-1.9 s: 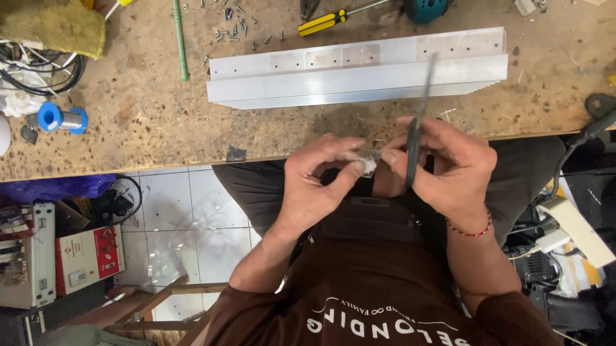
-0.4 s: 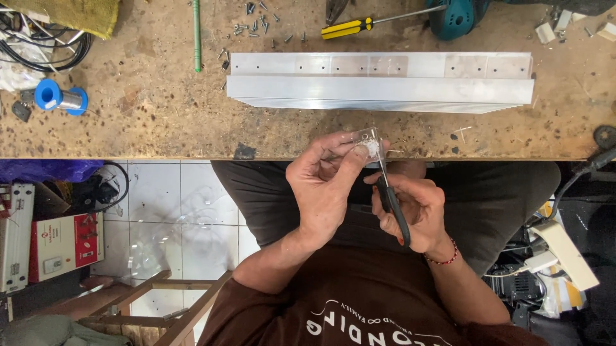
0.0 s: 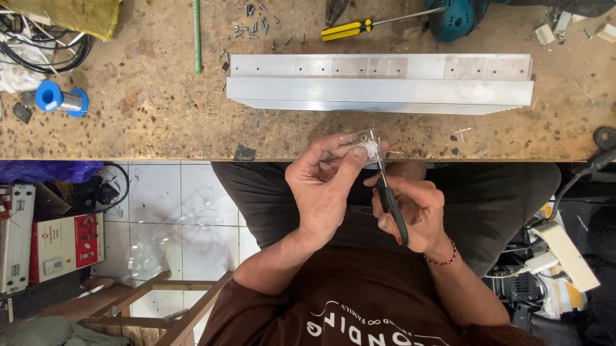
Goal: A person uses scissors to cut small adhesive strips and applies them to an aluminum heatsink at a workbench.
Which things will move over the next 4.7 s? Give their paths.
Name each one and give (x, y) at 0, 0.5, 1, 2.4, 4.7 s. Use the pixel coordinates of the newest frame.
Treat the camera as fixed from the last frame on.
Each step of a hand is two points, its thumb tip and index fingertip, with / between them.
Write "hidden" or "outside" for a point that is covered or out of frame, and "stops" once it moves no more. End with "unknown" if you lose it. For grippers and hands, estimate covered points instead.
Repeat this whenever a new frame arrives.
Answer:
black and orange scissors: (385, 185) (384, 182) (381, 182) (385, 186) (543, 201)
small clear insulating strip: (364, 146) (365, 147) (365, 146) (372, 158) (238, 70)
left hand: (369, 151)/(357, 132) (369, 149)/(357, 132) (368, 150)/(355, 131) (381, 162)/(369, 137) (234, 66)/(237, 53)
right hand: (372, 217)/(368, 184) (369, 214)/(368, 182) (365, 212)/(369, 185) (369, 218)/(371, 185) (532, 202)/(521, 189)

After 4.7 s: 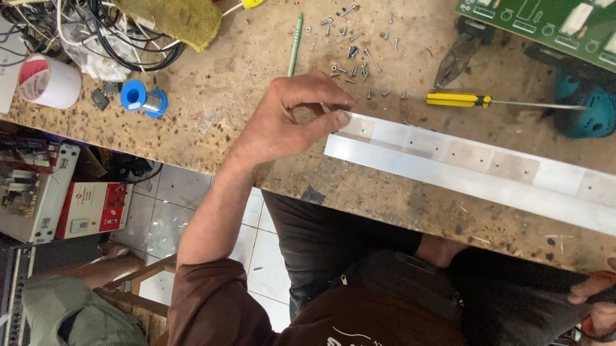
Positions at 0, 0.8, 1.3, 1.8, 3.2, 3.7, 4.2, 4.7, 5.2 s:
black and orange scissors: (604, 293) (608, 290) (609, 290) (609, 291) hidden outside (615, 270) outside outside
left hand: (347, 116)/(355, 105) (334, 115)/(345, 107) (331, 115)/(341, 106) (334, 119)/(349, 107) (215, 172)/(216, 152) (213, 136)/(212, 119) (220, 69)/(223, 39) (219, 72)/(234, 50) (206, 65)/(225, 60)
right hand: (592, 292)/(579, 272) (614, 257)/(567, 292) (611, 257)/(570, 290) (608, 256)/(565, 289) unknown

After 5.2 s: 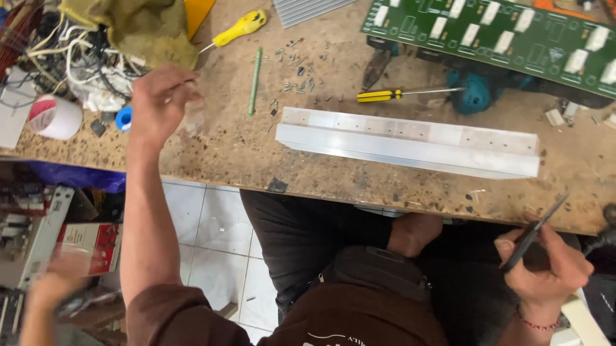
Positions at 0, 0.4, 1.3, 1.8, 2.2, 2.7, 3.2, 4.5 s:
black and orange scissors: (532, 232) (533, 236) (498, 215) (512, 218) (507, 216) (442, 245) (439, 247) (434, 243)
small clear insulating strip: (193, 98) (411, 206) (441, 220) (455, 228) (445, 226) (425, 198) (432, 211) (433, 210)
left hand: (188, 87)/(203, 83) (401, 200)/(408, 198) (432, 210)/(450, 203) (451, 230)/(464, 221) (438, 218)/(447, 196) (423, 204)/(419, 188) (426, 211)/(418, 194) (428, 212)/(423, 196)
right hand: (510, 233)/(532, 219) (486, 235)/(496, 236) (454, 226)/(480, 205) (465, 226)/(487, 206) (459, 225)/(483, 203) (419, 264)/(422, 234) (423, 277)/(422, 238) (420, 274)/(419, 239)

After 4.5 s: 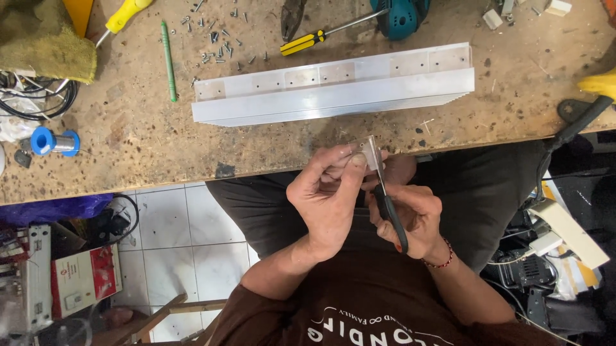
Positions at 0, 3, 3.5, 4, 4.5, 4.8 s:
black and orange scissors: (382, 189) hidden hidden hidden (554, 63) (559, 63)
left hand: (361, 159)/(352, 144) (104, 129)/(113, 122) (107, 116)/(113, 105) (98, 134)/(104, 123) (113, 137)/(95, 128) (122, 138)/(104, 136)

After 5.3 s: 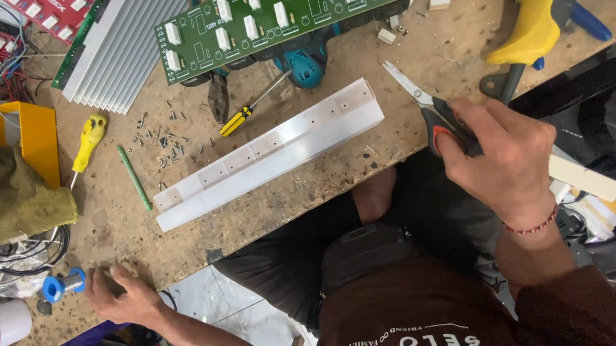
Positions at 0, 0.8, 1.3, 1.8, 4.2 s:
black and orange scissors: (430, 104) (424, 99) (421, 88) (404, 90) (385, 112)
left hand: (114, 265)/(100, 266) (112, 266)/(94, 266) (110, 267)/(100, 266) (107, 268)/(97, 267) (158, 250)/(151, 226)
right hand: (449, 123)/(453, 106) (447, 117)/(448, 99) (435, 105)/(444, 93) (419, 101)/(425, 93) (263, 34)/outside

